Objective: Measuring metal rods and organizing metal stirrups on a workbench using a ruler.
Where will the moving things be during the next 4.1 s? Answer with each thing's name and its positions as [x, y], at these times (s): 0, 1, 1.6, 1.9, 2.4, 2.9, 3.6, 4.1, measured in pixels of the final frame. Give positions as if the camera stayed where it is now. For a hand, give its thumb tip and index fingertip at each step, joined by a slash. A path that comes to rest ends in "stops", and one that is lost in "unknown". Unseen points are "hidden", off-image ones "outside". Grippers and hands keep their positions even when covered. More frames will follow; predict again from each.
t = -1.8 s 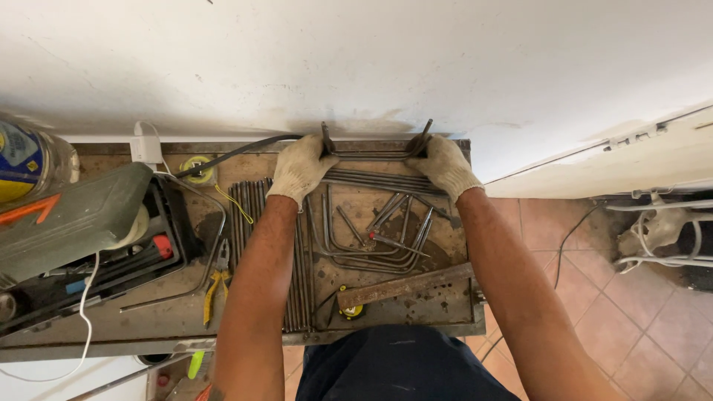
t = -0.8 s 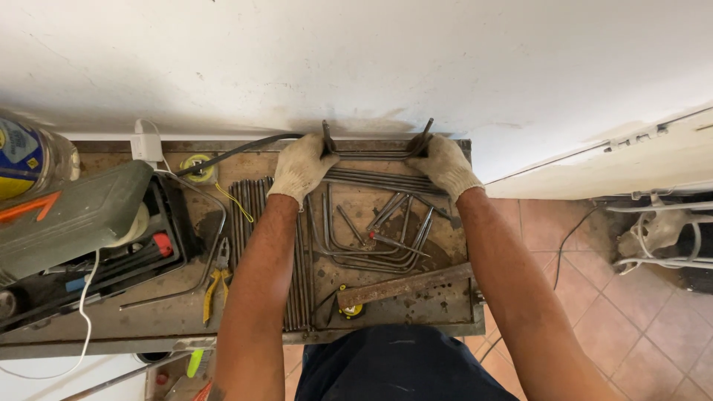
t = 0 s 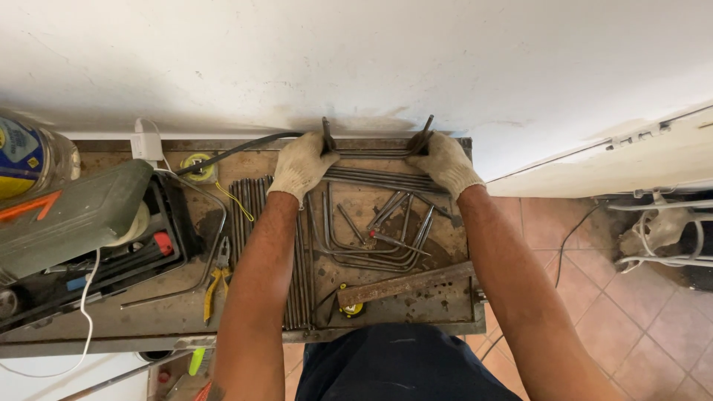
thin steel rod: hidden hidden hidden hidden hidden [387, 186] [439, 309] [447, 305]
left hand: [337, 156]/[326, 156] [330, 208]/[325, 195] [357, 301]/[349, 288] [442, 360]/[432, 335] [397, 322]/[394, 308] [379, 192]/[377, 190] [452, 321]/[441, 315] [469, 317]/[450, 307]
right hand: [399, 161]/[416, 152] [444, 240]/[450, 222] [442, 289]/[449, 258] [443, 280]/[449, 254] [442, 280]/[447, 257] [440, 280]/[446, 255] [509, 304]/[518, 290] [509, 307]/[511, 297]

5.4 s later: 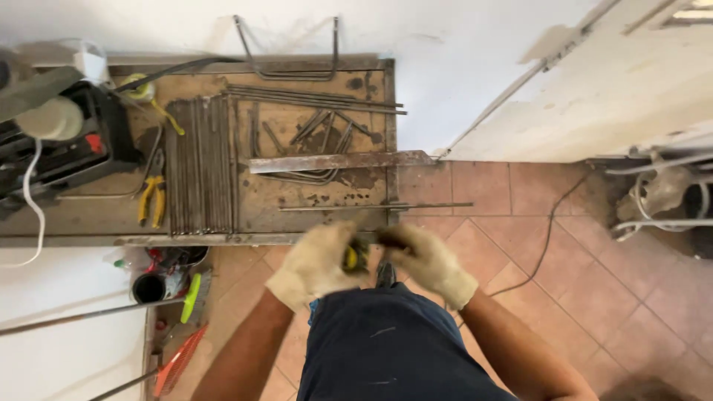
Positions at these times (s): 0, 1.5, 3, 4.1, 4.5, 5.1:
yellow and black tape measure: [355, 257] [347, 212] [347, 206] stops
left hand: [374, 282]/[371, 235] [360, 210]/[355, 211] [355, 205]/[337, 221] [359, 192]/[339, 208] [356, 198]/[339, 212] [358, 206]/[340, 215]
right hand: [385, 253]/[381, 233] [472, 204]/[473, 197] [471, 198]/[468, 200] [467, 199]/[464, 201] [468, 198]/[465, 199] [471, 198]/[470, 197]

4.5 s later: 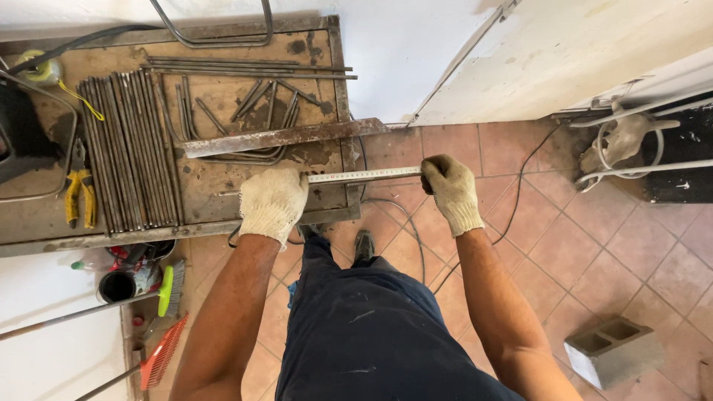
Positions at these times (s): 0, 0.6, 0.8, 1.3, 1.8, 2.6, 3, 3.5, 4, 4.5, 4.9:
rusty metal bar: [283, 137] [283, 137] [283, 137] [283, 137] [283, 137] [278, 138] [309, 130] [377, 185] [386, 173] [372, 191] [448, 228]
yellow and black tape measure: [301, 179] [301, 180] [301, 181] [300, 181] [303, 177] [244, 200] [214, 212] stops
left hand: [309, 174]/[293, 190] [310, 183]/[294, 194] [307, 186]/[296, 184] [317, 176]/[300, 193] [313, 182]/[297, 198] [241, 189]/[230, 194] [344, 186]/[331, 181] [350, 184]/[339, 187] [345, 183]/[335, 186] [342, 188]/[334, 191] [343, 189]/[334, 193]
right hand: [425, 164]/[423, 166] [429, 164]/[428, 163] [429, 165]/[428, 164] [427, 164]/[426, 163] [428, 163]/[427, 160] [327, 146]/[320, 117] [358, 170]/[364, 151] [397, 240]/[393, 201] [392, 241]/[399, 223] [379, 239]/[385, 202] [439, 263]/[446, 250]

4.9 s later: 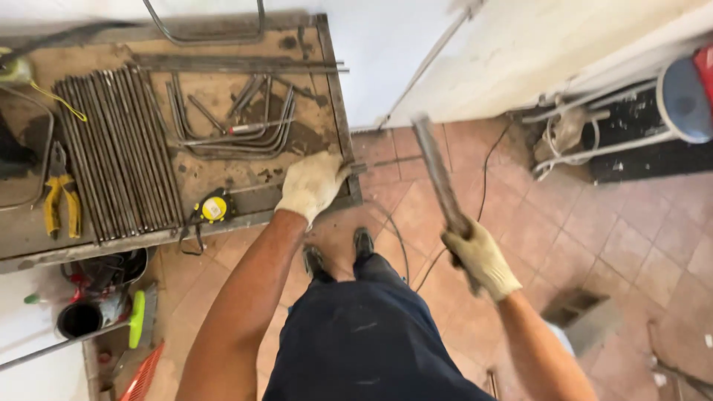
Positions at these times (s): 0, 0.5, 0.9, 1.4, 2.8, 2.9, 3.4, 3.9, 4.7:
rusty metal bar: [447, 203] [497, 180] [457, 162] [438, 160] [444, 184] [436, 190] [440, 225] [427, 218] [396, 251]
left hand: [349, 171]/[338, 178] [348, 178]/[323, 183] [356, 177]/[333, 181] [356, 174]/[332, 179] [349, 181]/[328, 175] [353, 176]/[328, 174] [360, 177]/[330, 177] [351, 183]/[329, 178] [354, 174]/[334, 164]
right hand: [441, 237]/[445, 226] [517, 206]/[517, 200] [480, 177]/[478, 164] [463, 166]/[457, 165] [448, 188]/[462, 207] [441, 197]/[460, 217] [437, 228]/[436, 244] [418, 219]/[432, 241] [386, 253]/[383, 268]

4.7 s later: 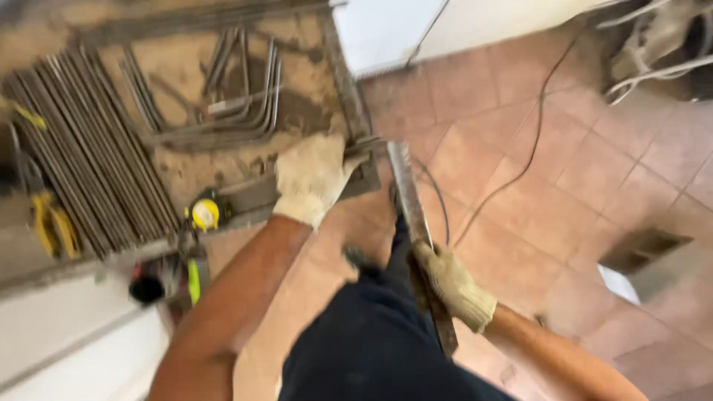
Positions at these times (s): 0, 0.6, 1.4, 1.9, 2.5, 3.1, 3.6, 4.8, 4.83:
rusty metal bar: [421, 245] [448, 270] [416, 251] [417, 263] [462, 337] [517, 317] [538, 195] [95, 178] [95, 178]
thin steel rod: [345, 149] [352, 152] [349, 153] [348, 153] [351, 152] [351, 152] hidden [224, 154] [203, 146]
left hand: [361, 157]/[336, 145] [364, 165]/[336, 166] [360, 164]/[332, 167] [373, 159]/[332, 168] [372, 158]/[335, 167] [377, 152]/[342, 170] [361, 151]/[358, 156] [204, 191]/[224, 174] [191, 179]/[217, 167]
right hand: [409, 247]/[407, 261] [430, 262]/[428, 264] [409, 250]/[404, 256] [412, 250]/[405, 264] [453, 322]/[447, 336] [514, 314]/[508, 326] [518, 187]/[526, 201] [215, 111]/[210, 74] [224, 118]/[222, 85]

